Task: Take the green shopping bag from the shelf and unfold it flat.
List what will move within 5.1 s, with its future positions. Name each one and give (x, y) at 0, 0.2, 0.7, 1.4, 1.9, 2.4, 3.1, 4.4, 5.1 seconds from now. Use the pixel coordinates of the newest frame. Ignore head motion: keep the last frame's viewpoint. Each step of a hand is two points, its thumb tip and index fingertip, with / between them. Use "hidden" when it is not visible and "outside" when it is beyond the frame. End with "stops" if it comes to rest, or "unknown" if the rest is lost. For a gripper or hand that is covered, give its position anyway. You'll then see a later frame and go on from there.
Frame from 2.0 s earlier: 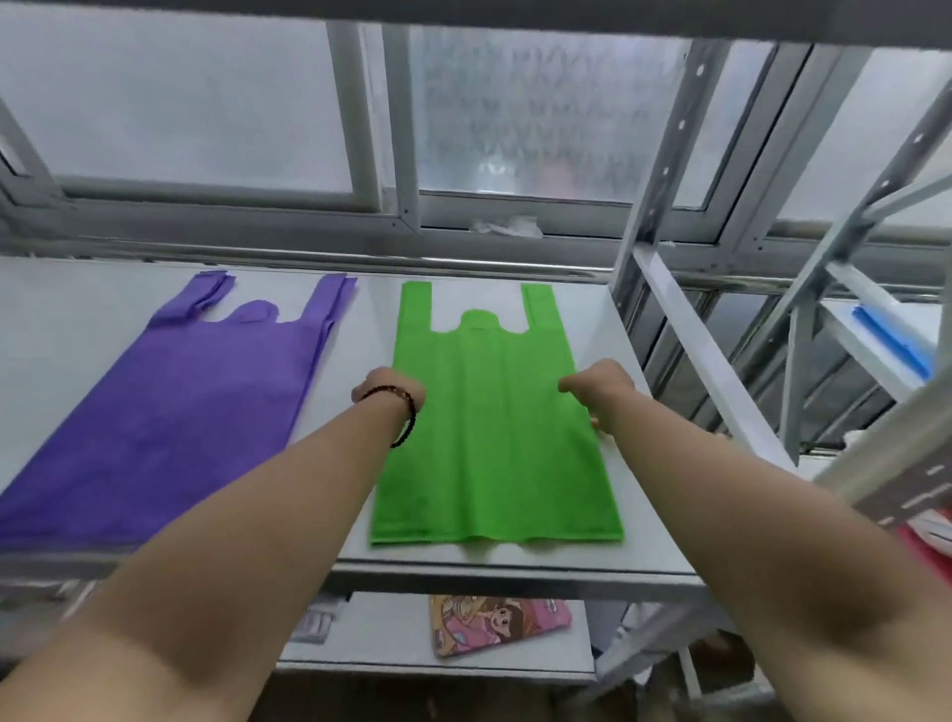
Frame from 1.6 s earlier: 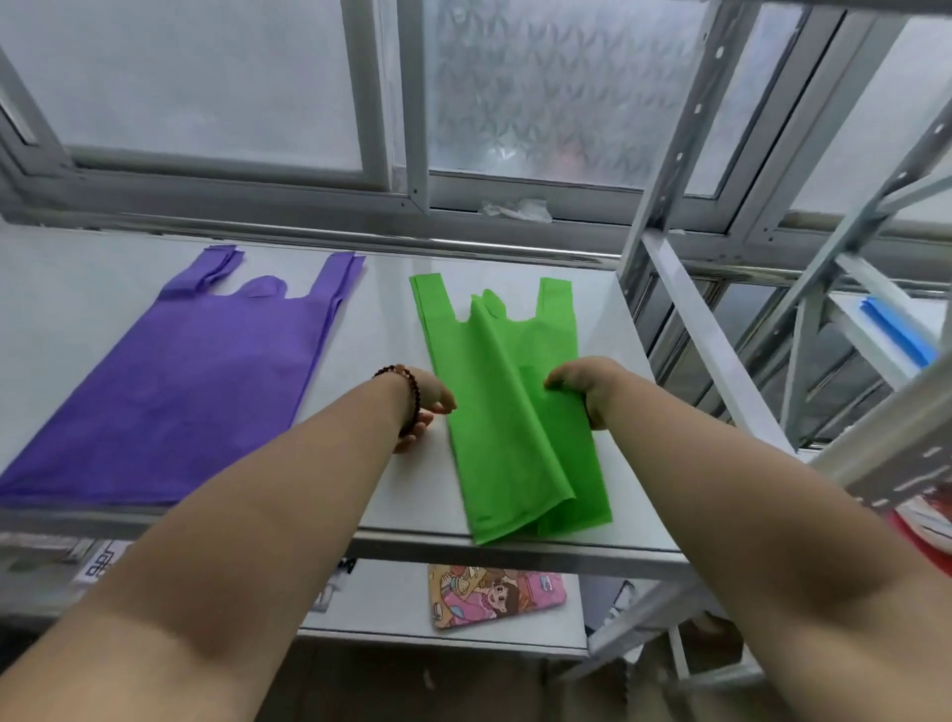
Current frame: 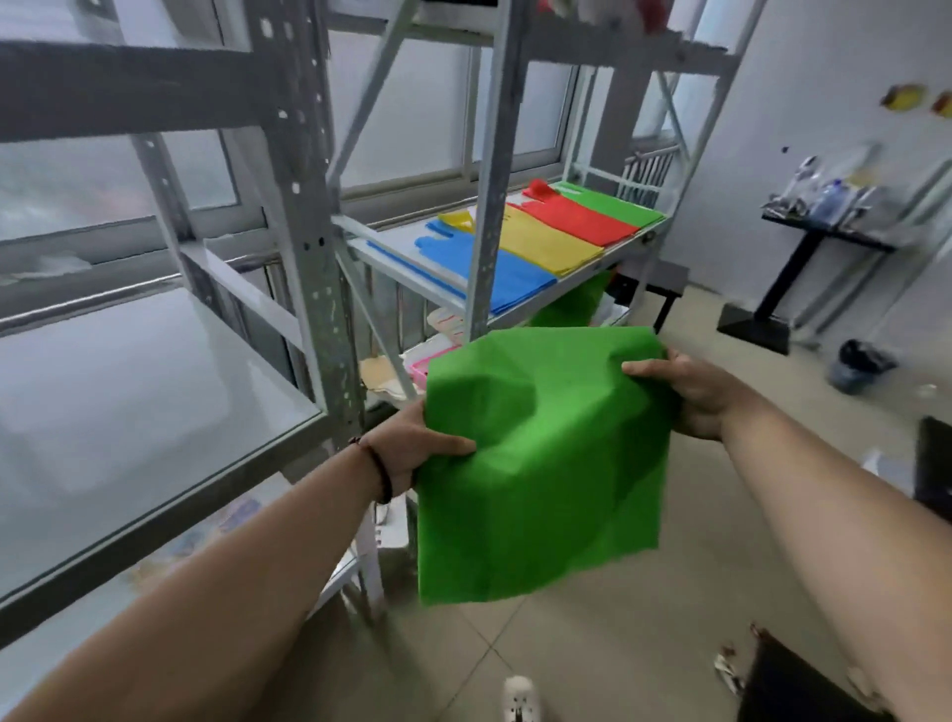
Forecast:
green shopping bag: (543, 447) (604, 419) (673, 318) (667, 237) (665, 216) (629, 180) (603, 210) (617, 209) (636, 217)
left hand: (468, 456)/(478, 410) (541, 415)/(535, 369) (637, 313)/(622, 286) (647, 229)/(637, 211) (653, 212)/(646, 198) (621, 177)/(615, 154) (608, 216)/(613, 216) (627, 219)/(625, 225) (652, 231)/(645, 243)
right hand: (619, 370)/(602, 357) (678, 365)/(666, 352) (734, 281)/(726, 269) (712, 209)/(699, 205) (701, 186)/(682, 185) (660, 148)/(649, 143) (636, 203)/(630, 205) (652, 211)/(656, 210) (672, 219)/(674, 221)

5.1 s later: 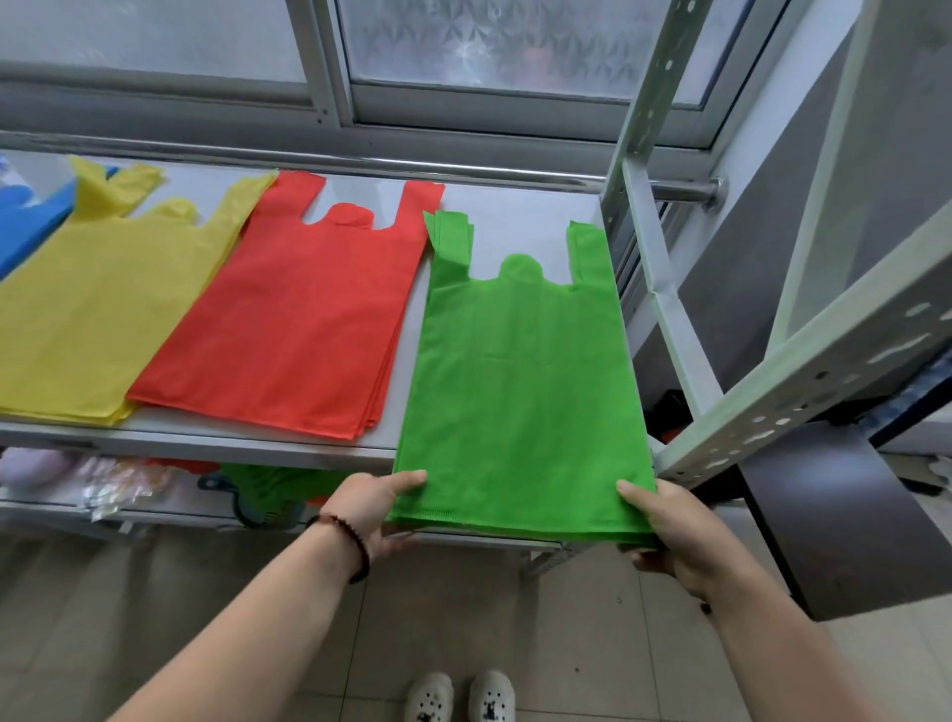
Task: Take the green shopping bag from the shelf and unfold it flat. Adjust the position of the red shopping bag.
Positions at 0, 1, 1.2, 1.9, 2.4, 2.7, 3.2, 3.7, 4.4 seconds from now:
green shopping bag: (524, 395) (513, 408) (514, 406) (512, 410) (512, 387) (516, 343) (525, 341) stops
red shopping bags: (297, 320) (297, 320) (297, 320) (297, 320) (297, 320) (297, 320) (297, 320) (306, 321) (307, 338)
left hand: (432, 471)/(422, 478) (444, 329)/(417, 323) (456, 273)/(434, 261) (425, 297)/(410, 301) (402, 473)/(408, 469) (406, 421)/(395, 403) (389, 412)/(371, 425) (198, 354)/(178, 345) (179, 399)/(176, 391)
right hand: (612, 486)/(605, 497) (591, 350)/(591, 352) (590, 301)/(584, 309) (607, 347)/(622, 341) (608, 502)/(597, 500) (618, 442)/(615, 436) (604, 451)/(605, 457) (355, 370)/(390, 356) (369, 398)/(356, 400)

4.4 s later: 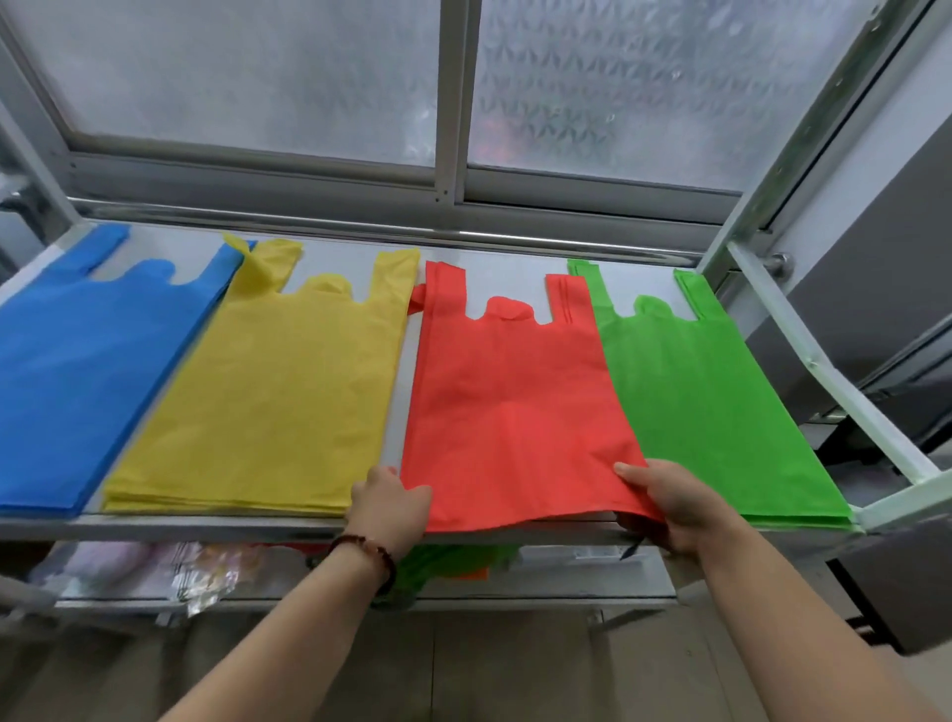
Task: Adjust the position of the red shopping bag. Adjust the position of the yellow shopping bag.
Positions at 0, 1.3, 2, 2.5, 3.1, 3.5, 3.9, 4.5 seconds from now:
red shopping bags: (518, 414) (517, 466) (508, 447) (511, 450) (514, 429) (516, 399) (505, 378) (505, 378)
yellow shopping bags: (283, 395) (283, 395) (283, 395) (283, 395) (283, 395) (283, 395) (283, 395) (304, 403)
left hand: (420, 481)/(392, 472) (446, 361)/(435, 368) (435, 301)/(429, 279) (427, 438)/(418, 436) (414, 492)/(408, 486) (425, 451)/(410, 472) (222, 415)/(196, 420) (189, 420)/(166, 432)
right hand: (608, 472)/(601, 475) (568, 372)/(566, 383) (554, 313)/(553, 317) (612, 459)/(607, 467) (646, 518)/(620, 515) (643, 466)/(645, 478) (427, 440)/(431, 430) (367, 448)/(368, 460)

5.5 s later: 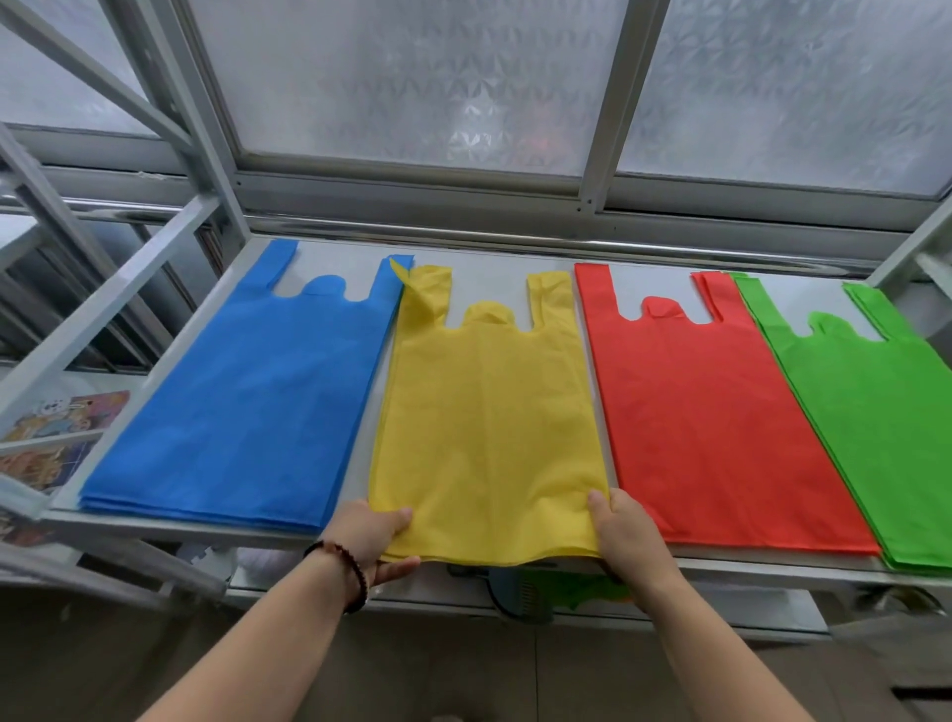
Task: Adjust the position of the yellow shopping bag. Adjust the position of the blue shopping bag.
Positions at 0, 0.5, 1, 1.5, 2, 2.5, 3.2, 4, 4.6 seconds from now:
yellow shopping bags: (488, 439) (487, 441) (492, 501) (492, 491) (496, 491) (494, 472) (493, 449) (501, 408) (501, 408)
left hand: (413, 506)/(403, 514) (410, 416)/(401, 419) (416, 378)/(426, 374) (455, 355)/(466, 352) (434, 316)/(440, 314) (440, 322)/(410, 319) (392, 526)/(393, 537) (165, 441)/(125, 431) (159, 435)/(157, 447)
right hand: (591, 481)/(579, 501) (563, 418)/(570, 420) (555, 379)/(555, 384) (554, 350)/(541, 350) (556, 340)/(544, 325) (562, 333)/(563, 346) (607, 549)/(591, 563) (354, 479)/(378, 458) (323, 468)/(327, 470)

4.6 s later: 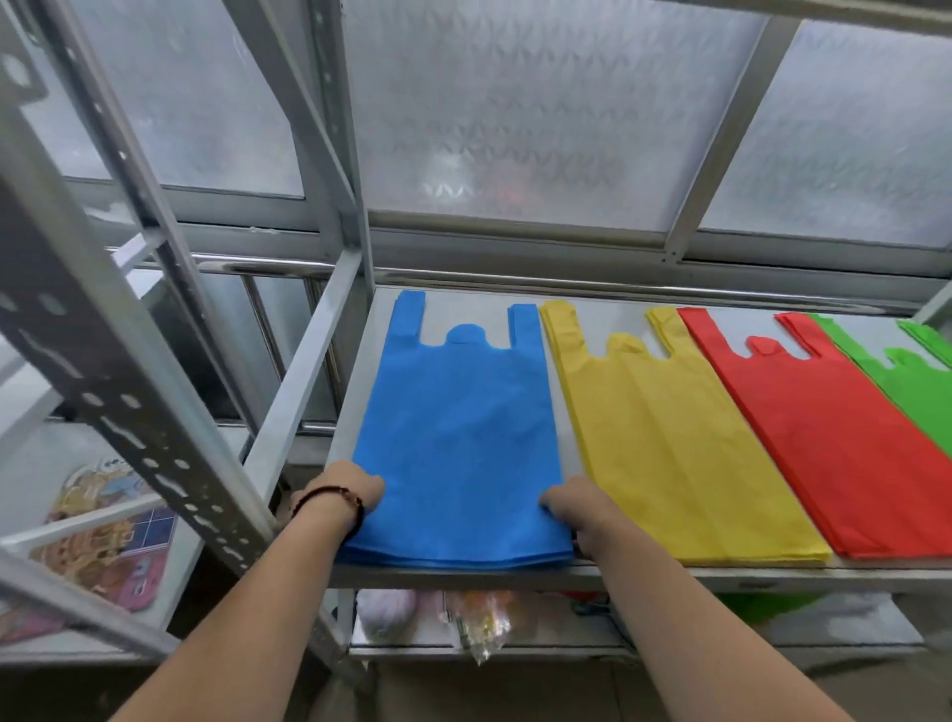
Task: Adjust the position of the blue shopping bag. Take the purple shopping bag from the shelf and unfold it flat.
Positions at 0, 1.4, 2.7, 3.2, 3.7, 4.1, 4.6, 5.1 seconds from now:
blue shopping bags: (458, 444) (461, 446) (471, 338) stops
left hand: (374, 481)/(363, 493) (379, 402)/(371, 409) outside/(38, 661) unknown
right hand: (545, 505)/(538, 508) (543, 400)/(536, 413) (365, 600)/(368, 530) outside outside outside outside outside

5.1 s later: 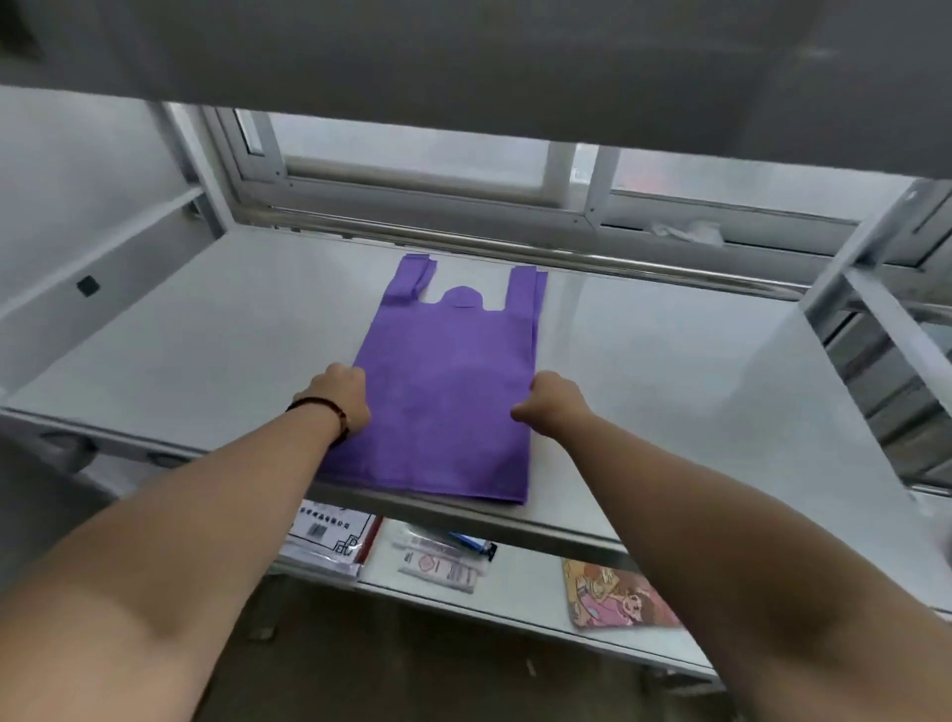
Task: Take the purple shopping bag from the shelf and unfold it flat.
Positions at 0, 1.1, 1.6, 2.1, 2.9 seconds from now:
purple shopping bag: (446, 395) (626, 436) (630, 449) (617, 484) (622, 474)
left hand: (353, 403)/(355, 380) (554, 433)/(529, 432) (560, 460)/(521, 462) (565, 346)/(566, 353) (548, 366)/(543, 383)
right hand: (523, 411)/(531, 415) (744, 503)/(716, 492) (747, 521)/(727, 519) (705, 384)/(712, 388) (725, 411)/(722, 421)

